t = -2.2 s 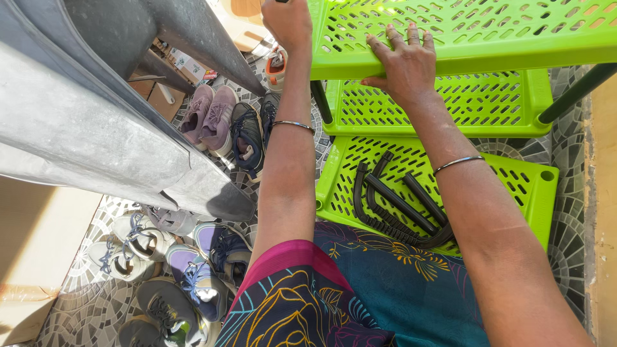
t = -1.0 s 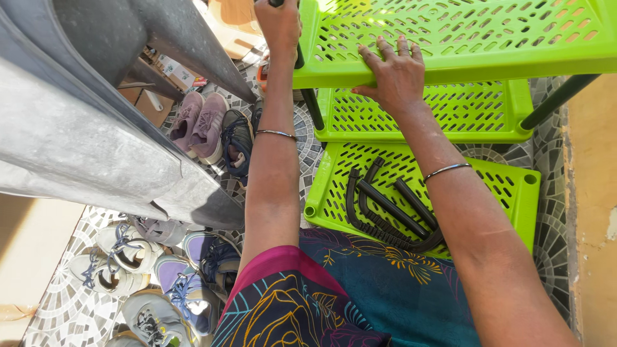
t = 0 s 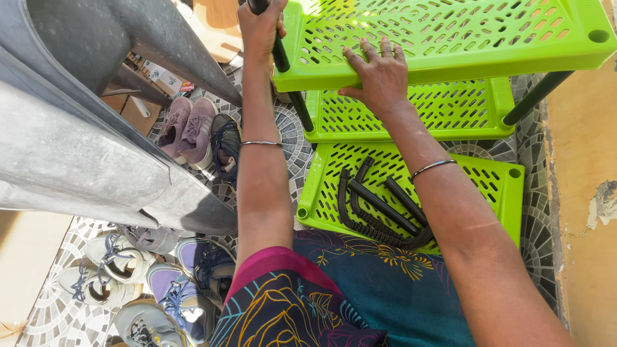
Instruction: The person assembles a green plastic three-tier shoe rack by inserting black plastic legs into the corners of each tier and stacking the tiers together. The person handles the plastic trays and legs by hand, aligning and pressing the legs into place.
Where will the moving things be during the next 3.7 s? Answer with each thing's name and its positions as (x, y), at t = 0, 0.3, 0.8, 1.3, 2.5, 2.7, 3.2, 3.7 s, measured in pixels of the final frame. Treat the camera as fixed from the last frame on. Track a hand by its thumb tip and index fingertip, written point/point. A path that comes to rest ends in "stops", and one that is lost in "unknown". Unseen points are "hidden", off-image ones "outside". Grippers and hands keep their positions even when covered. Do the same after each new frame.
green plastic shoe rack: (424, 67) (427, 70) (425, 68) (426, 66) (423, 69) (421, 69) (420, 70) (407, 82)
long black plastic tube: (271, 34) (273, 34) (275, 32) (268, 12) (273, 17) (275, 26) (263, 18) (325, 147)
left hand: outside/(276, 13) outside/(276, 15) outside/(285, 12) outside/(274, 7) (278, 2)/(278, 18) (288, 9)/(282, 9) outside/(261, 2) (331, 150)/(330, 147)
right hand: (340, 95)/(345, 47) (342, 96)/(347, 48) (342, 95)/(348, 47) (342, 94)/(347, 45) (342, 95)/(346, 47) (342, 96)/(346, 48) (340, 98)/(345, 49) (343, 104)/(350, 58)

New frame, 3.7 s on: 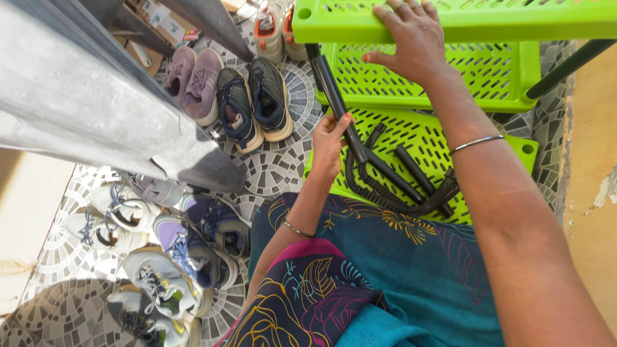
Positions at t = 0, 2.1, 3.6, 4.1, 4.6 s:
green plastic shoe rack: (439, 40) outside outside (464, 40) (456, 75)
long black plastic tube: (341, 111) hidden hidden (373, 65) (440, 166)
left hand: (348, 114)/(346, 112) outside outside (417, 67)/(408, 65) (427, 172)/(440, 155)
right hand: (366, 62)/(379, 10) outside (445, 77)/(459, 5) (457, 60)/outside (493, 85)/(513, 81)

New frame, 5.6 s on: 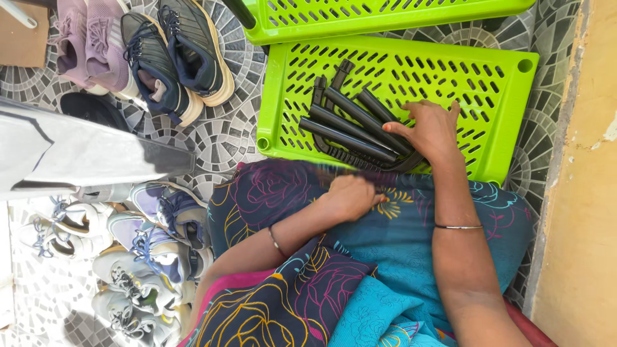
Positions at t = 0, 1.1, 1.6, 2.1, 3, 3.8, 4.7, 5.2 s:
green plastic shoe rack: (376, 13) (376, 13) (376, 13) (376, 13) outside outside outside outside
left hand: (387, 200)/(366, 197) (334, 194)/(337, 182) (361, 158)/(357, 145) (261, 20)/(219, 5) (253, 20)/outside (212, 8)/outside outside (193, 4)/outside
right hand: (384, 129)/(405, 111) (443, 128)/(447, 124) (439, 108)/(442, 103) outside outside outside outside outside

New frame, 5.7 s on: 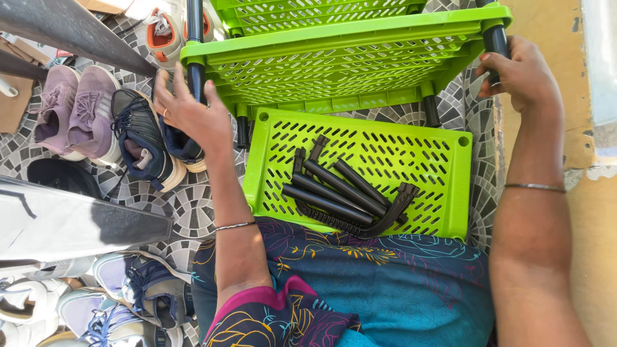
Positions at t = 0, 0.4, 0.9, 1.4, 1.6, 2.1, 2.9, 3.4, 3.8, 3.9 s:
short black plastic leg: (496, 53) (494, 47) (491, 39) (496, 43) (495, 48) (491, 45) (491, 47) (495, 35) (496, 42) (495, 34)
left hand: (209, 81)/(178, 63) (373, 31)/(357, 3) (371, 23)/(356, 7) (369, 21)/(355, 9) (370, 21)/(357, 6) (369, 18)/(356, 4) (369, 15)/outside stops
right hand: (485, 57)/(486, 52) (472, 57)/(478, 54) (479, 54)/(491, 55) (475, 43)/(480, 42) (475, 53)/(478, 53) (483, 38)/(477, 45) (490, 29)/(477, 41) (481, 41)/(509, 31) (486, 28)/(482, 39) (483, 37)/(490, 41)

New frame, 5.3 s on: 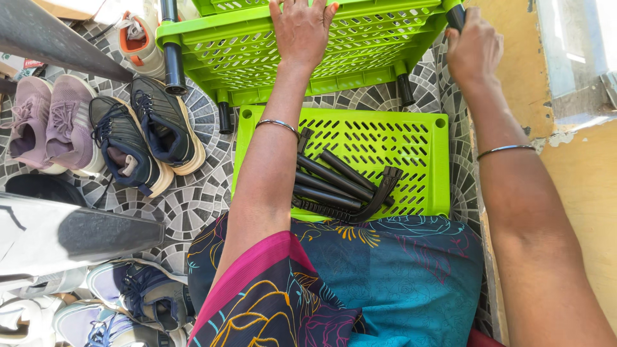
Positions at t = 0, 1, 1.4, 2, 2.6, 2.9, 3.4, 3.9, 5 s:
green plastic shoe rack: (310, 40) (309, 38) (309, 38) (304, 15) (292, 17) (294, 17) (285, 18) (290, 22) (302, 26)
short black plastic leg: (457, 21) (423, 94) (426, 92) (413, 97) stops
short black plastic leg: (174, 68) (174, 68) (174, 68) (174, 68) (174, 68) (174, 68) (184, 79) (178, 80) (232, 110)
right hand: (451, 30)/(466, 21) (417, 98)/(432, 89) (424, 99)/(430, 92) (338, 47)/outside (316, 49)/outside (210, 68)/(215, 61) (179, 76)/(185, 79) (180, 81)/(183, 82) (232, 120)/(238, 108)

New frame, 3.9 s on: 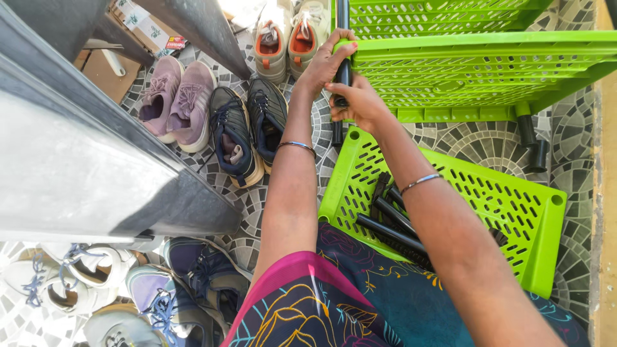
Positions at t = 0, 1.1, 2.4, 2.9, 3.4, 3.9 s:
green plastic shoe rack: (463, 58) (475, 65) (446, 82) (460, 80) (452, 74) (452, 74)
short black plastic leg: (342, 84) (372, 124) (556, 157) stops
left hand: (355, 44)/(355, 39) (353, 40)/(353, 28) (461, 117)/(446, 108) (439, 43)/(442, 45) (419, 46)/(407, 42) (338, 77)/(301, 74)
right hand: (334, 84)/(335, 86) (363, 133)/(368, 123) (527, 176)/(550, 171) (546, 168)/(563, 163) (538, 161)/(555, 154) (523, 141)/(538, 131)

